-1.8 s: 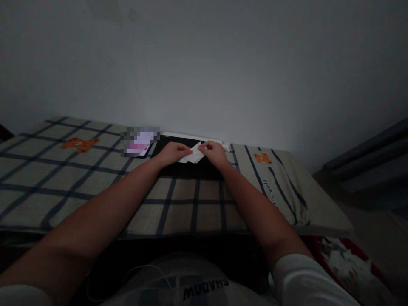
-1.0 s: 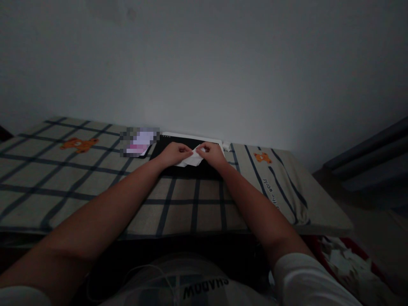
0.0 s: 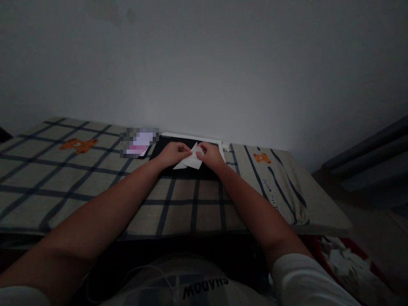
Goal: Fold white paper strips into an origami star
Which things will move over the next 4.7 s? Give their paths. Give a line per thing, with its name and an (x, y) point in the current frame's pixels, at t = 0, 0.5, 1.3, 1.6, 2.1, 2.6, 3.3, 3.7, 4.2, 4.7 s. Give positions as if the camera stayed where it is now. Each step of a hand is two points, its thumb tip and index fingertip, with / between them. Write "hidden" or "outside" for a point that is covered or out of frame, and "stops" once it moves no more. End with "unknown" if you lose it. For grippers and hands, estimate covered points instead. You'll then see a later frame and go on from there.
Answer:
folded white paper: (193, 159) (193, 159) (193, 158) (192, 157) (193, 151) (189, 147) stops
left hand: (193, 154)/(190, 154) (194, 154)/(191, 154) (192, 151)/(192, 153) (191, 151)/(190, 152) (189, 149)/(187, 147) (184, 144)/(185, 143) (188, 150)/(188, 140) stops
right hand: (198, 153)/(196, 149) (196, 153)/(195, 149) (199, 152)/(198, 149) (198, 148)/(199, 150) (201, 143)/(202, 145) (197, 150)/(198, 146) (200, 148)/(201, 147) (199, 150)/(201, 148) (200, 149)/(199, 150) (195, 151)/(194, 151)

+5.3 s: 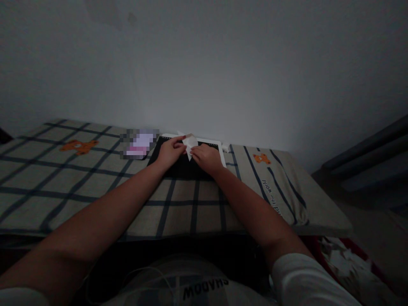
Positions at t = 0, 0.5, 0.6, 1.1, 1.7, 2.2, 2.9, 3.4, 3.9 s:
folded white paper: (190, 144) (190, 145) (190, 145) (191, 146) (190, 145) (189, 147) (193, 150) (195, 155) (197, 156)
left hand: (188, 147)/(186, 138) (187, 147)/(186, 139) (186, 148)/(186, 139) (189, 148)/(187, 140) (189, 151)/(187, 139) (188, 151)/(188, 140) (190, 155)/(193, 142) (194, 160)/(199, 145) (195, 162)/(200, 147)
right hand: (192, 155)/(191, 155) (191, 157)/(189, 156) (191, 157)/(189, 156) (193, 157)/(189, 154) (192, 158)/(188, 155) (194, 157)/(193, 155) (204, 143)/(202, 138) (202, 145)/(198, 145) (201, 146)/(199, 145)

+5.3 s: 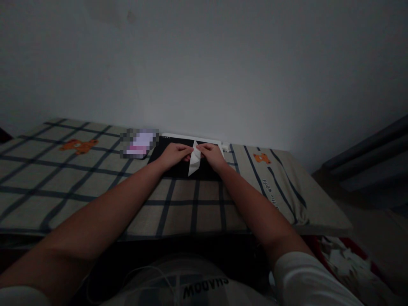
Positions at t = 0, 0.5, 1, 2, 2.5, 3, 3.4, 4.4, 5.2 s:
folded white paper: (194, 158) (195, 159) (193, 159) (191, 162) (196, 158) (194, 154) (193, 150) (194, 146) (193, 143)

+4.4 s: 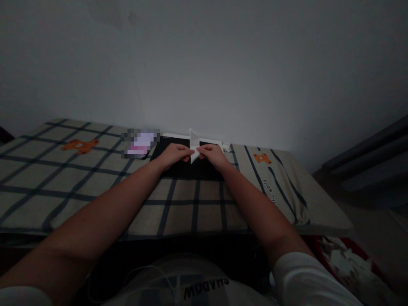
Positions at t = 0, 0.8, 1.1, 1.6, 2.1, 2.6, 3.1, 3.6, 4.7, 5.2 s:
left hand: (195, 151)/(193, 154) (193, 147)/(193, 151) (196, 153)/(193, 156) (195, 152)/(194, 152) (193, 147)/(190, 151) (190, 143)/(188, 147) (186, 139)/(186, 144) (189, 143)/(188, 148) (198, 155)/(197, 155) (198, 156)/(196, 155)

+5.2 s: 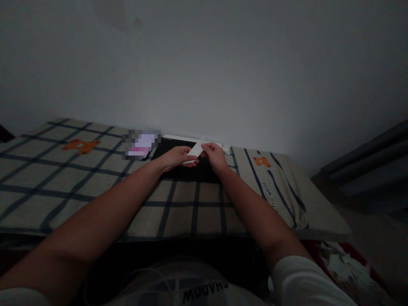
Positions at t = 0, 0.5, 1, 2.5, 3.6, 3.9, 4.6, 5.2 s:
folded white paper: (196, 150) (198, 148) (199, 147) (193, 156) (193, 160) (191, 155) stops
left hand: (199, 158)/(197, 157) (197, 157)/(197, 156) (197, 156)/(200, 153) (195, 151)/(195, 152) (196, 158)/(195, 158) (193, 150)/(192, 151) (196, 151)/(197, 148) (196, 153)/(197, 148)
right hand: (202, 145)/(203, 148) (205, 143)/(205, 145) (207, 142)/(207, 144) (201, 147)/(203, 150) (202, 147)/(201, 149) (197, 151)/(197, 152) (198, 149)/(195, 149) (197, 151)/(195, 148)

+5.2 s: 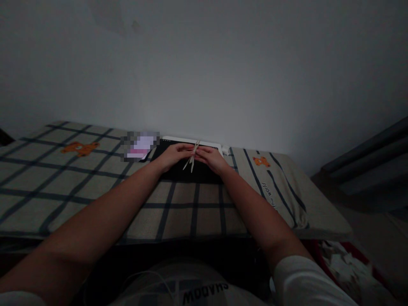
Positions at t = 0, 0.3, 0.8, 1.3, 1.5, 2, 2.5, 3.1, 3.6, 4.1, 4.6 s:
folded white paper: (193, 156) (193, 156) (191, 152) (190, 151) (191, 150) (192, 152) (199, 133) (185, 139) (188, 142) (188, 144) (189, 146)
left hand: (195, 154)/(196, 149) (195, 154)/(195, 148) (193, 153)/(188, 145) (192, 150)/(187, 144) (192, 152)/(188, 145) (193, 155)/(190, 144) (194, 148)/(194, 145) (183, 143)/(181, 148) (187, 145)/(186, 147) (189, 145)/(190, 146) (190, 147)/(190, 147)
right hand: (196, 151)/(194, 149) (196, 152)/(193, 150) (197, 152)/(196, 149) (195, 153)/(197, 155) (196, 153)/(198, 155) (199, 149)/(199, 150) (202, 145)/(203, 144) (203, 152)/(200, 147) (199, 153)/(194, 149) (198, 149)/(200, 150) (198, 149)/(203, 149)

